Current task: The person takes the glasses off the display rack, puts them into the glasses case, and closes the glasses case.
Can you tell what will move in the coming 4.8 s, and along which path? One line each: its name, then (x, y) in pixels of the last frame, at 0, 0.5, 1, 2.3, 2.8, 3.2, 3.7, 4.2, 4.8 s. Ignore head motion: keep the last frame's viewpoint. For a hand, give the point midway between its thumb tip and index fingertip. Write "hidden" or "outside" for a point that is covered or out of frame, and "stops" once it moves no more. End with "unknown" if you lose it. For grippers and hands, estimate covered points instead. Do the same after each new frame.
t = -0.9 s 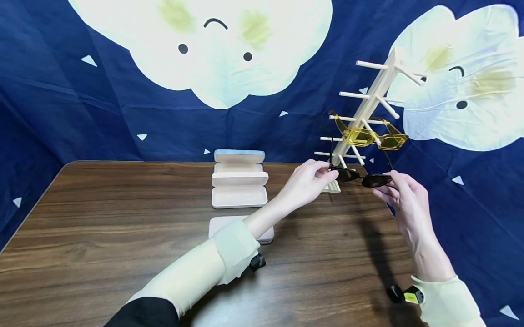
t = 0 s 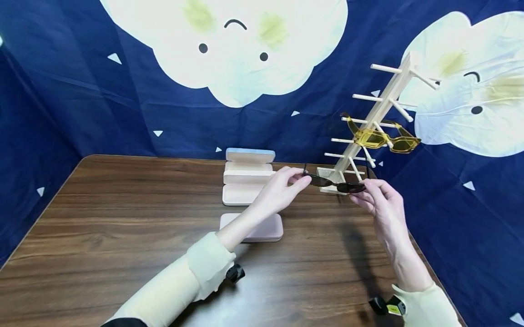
black sunglasses: (336, 185) (307, 182) (283, 187) (254, 200) (254, 205) stops
left hand: (302, 176) (272, 172) (248, 177) (226, 188) (224, 193) (224, 193) (226, 195) (227, 197) (230, 198)
right hand: (357, 183) (328, 179) (303, 181) (277, 193) (277, 198) (277, 197) (277, 196) (278, 194) (279, 192)

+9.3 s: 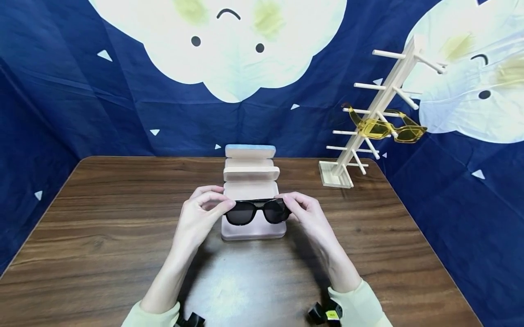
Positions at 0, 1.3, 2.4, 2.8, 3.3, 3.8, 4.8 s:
black sunglasses: (258, 209) (257, 194) (253, 188) stops
left hand: (224, 202) (221, 188) stops
right hand: (272, 198) (270, 187) (267, 184) stops

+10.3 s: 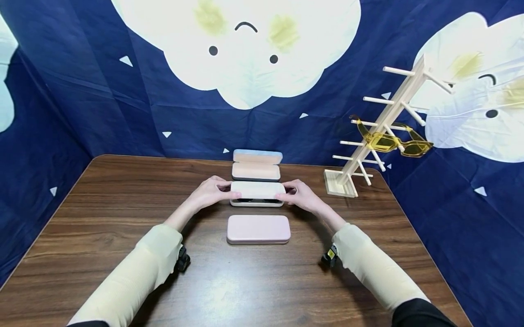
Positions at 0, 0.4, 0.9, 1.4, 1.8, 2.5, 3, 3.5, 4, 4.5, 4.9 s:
white glasses case: (257, 193) (257, 196) (260, 201) (264, 210) (293, 220) stops
left hand: (229, 188) (229, 194) (228, 196) (228, 200) (234, 189) (275, 183) (309, 174) (331, 163) (354, 147) (357, 137) (359, 134)
right hand: (269, 193) (270, 196) (271, 199) (273, 201) (283, 193) (331, 177) (379, 164) (419, 156) (446, 144) (434, 143) (422, 142)

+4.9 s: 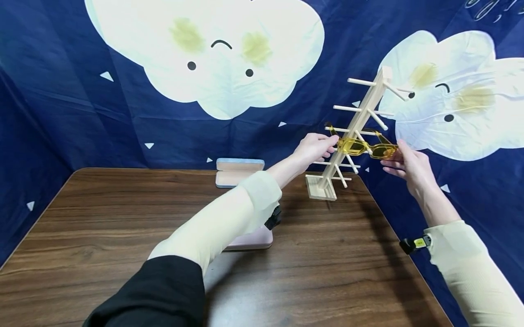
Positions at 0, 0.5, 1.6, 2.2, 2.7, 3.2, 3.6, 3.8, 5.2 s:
yellow sunglasses: (368, 148) (368, 148) (370, 162) (348, 180) (316, 184) (285, 189) (267, 197) (258, 202) (244, 218)
left hand: (330, 139) (333, 141) (332, 148) (311, 162) (279, 168) (248, 175) (229, 186) (221, 191) (206, 210)
right hand: (388, 145) (385, 145) (395, 159) (375, 178) (343, 180) (311, 182) (291, 190) (282, 194) (265, 209)

